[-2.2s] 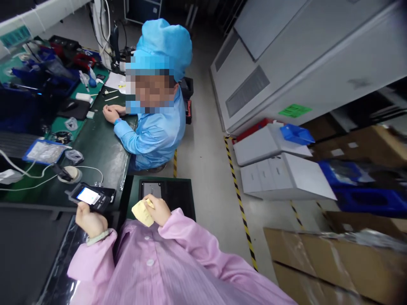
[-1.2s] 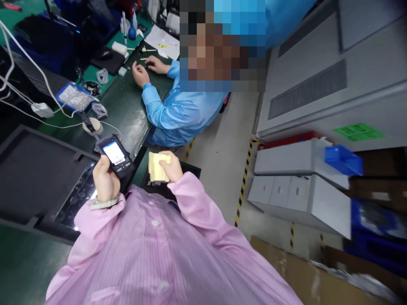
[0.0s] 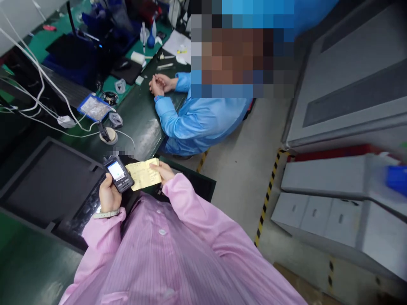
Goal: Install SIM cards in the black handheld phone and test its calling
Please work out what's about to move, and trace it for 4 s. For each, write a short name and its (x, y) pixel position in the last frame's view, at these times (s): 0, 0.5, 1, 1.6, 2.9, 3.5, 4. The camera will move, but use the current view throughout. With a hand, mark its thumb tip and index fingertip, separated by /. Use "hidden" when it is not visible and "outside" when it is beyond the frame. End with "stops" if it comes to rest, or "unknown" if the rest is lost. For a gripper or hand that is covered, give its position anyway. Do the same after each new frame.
black handheld phone: (118, 174) (114, 168) (117, 173) (117, 179) (174, 221) (300, 248) (336, 212)
yellow handwritten paper note: (144, 174) (144, 171) (145, 175) (153, 179) (208, 221) (339, 249) (386, 219)
left hand: (108, 170)/(117, 169) (105, 167)/(115, 161) (108, 169)/(116, 164) (105, 177)/(117, 169) (166, 218)/(173, 211) (292, 245)/(295, 239) (329, 206)/(328, 198)
right hand: (148, 162)/(146, 163) (156, 159)/(154, 161) (156, 160)/(155, 161) (167, 166)/(167, 165) (219, 217)/(212, 206) (349, 243)/(337, 238) outside/(394, 208)

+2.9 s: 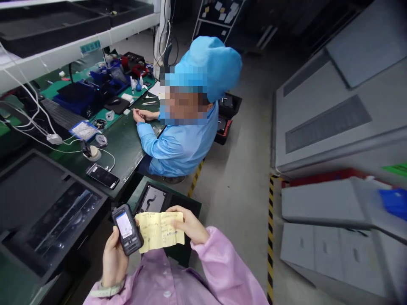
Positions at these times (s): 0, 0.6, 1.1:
black handheld phone: (127, 229) (258, 267) (295, 227)
yellow handwritten paper note: (161, 230) (302, 270) (344, 234)
left hand: (120, 224)/(128, 218) (249, 262)/(251, 254) (287, 220)/(285, 211)
right hand: (170, 224)/(167, 215) (310, 262)/(298, 255) (360, 223)/(346, 220)

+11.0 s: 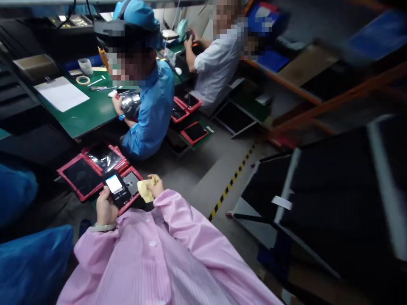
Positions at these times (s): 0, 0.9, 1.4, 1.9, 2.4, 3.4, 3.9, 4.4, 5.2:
black handheld phone: (116, 189) (116, 187) (118, 177) (102, 161) (107, 153) (98, 154) (98, 172) (118, 182) (100, 183)
yellow handwritten paper note: (147, 189) (130, 169) (137, 165) (132, 164) (134, 156) (137, 130) (136, 144) (137, 157) (121, 169)
left hand: (107, 182)/(111, 181) (105, 189)/(110, 186) (106, 176)/(107, 175) (93, 159)/(92, 160) (93, 151)/(101, 153) (77, 161)/(94, 144) (79, 185)/(93, 161) (99, 186)/(108, 187) (88, 180)/(98, 184)

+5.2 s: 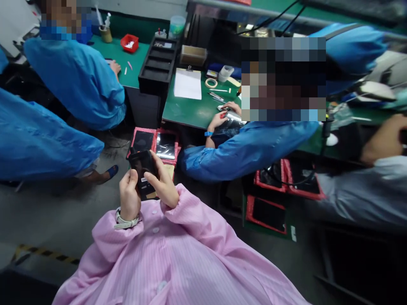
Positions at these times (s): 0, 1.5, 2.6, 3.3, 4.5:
black handheld phone: (144, 172) (165, 169) (127, 228) (134, 212) (143, 198)
left hand: (139, 167)/(143, 170) (159, 164)/(162, 168) (115, 232)/(127, 220) (122, 214)/(132, 213) (132, 198)/(141, 198)
right hand: (144, 170)/(147, 150) (171, 164)/(171, 147) (123, 238)/(124, 195) (139, 218)/(136, 180) (149, 192)/(146, 163)

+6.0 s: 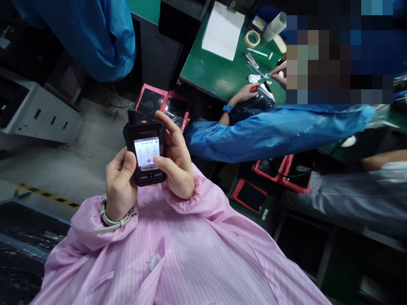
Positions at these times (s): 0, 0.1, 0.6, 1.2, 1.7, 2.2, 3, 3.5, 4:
black handheld phone: (146, 152) (146, 152) (148, 152) (149, 152) (122, 149) outside outside outside outside
yellow handwritten paper note: hidden hidden hidden hidden (149, 158) (41, 194) outside outside outside
left hand: (135, 150)/(144, 156) (136, 150)/(144, 157) (134, 150)/(144, 156) (135, 149)/(146, 154) (104, 142)/(117, 148) outside outside outside outside
right hand: (157, 154)/(155, 111) (151, 156)/(153, 112) (149, 156)/(155, 109) (158, 158)/(157, 109) (152, 135)/(150, 122) (28, 184)/(45, 160) outside outside outside

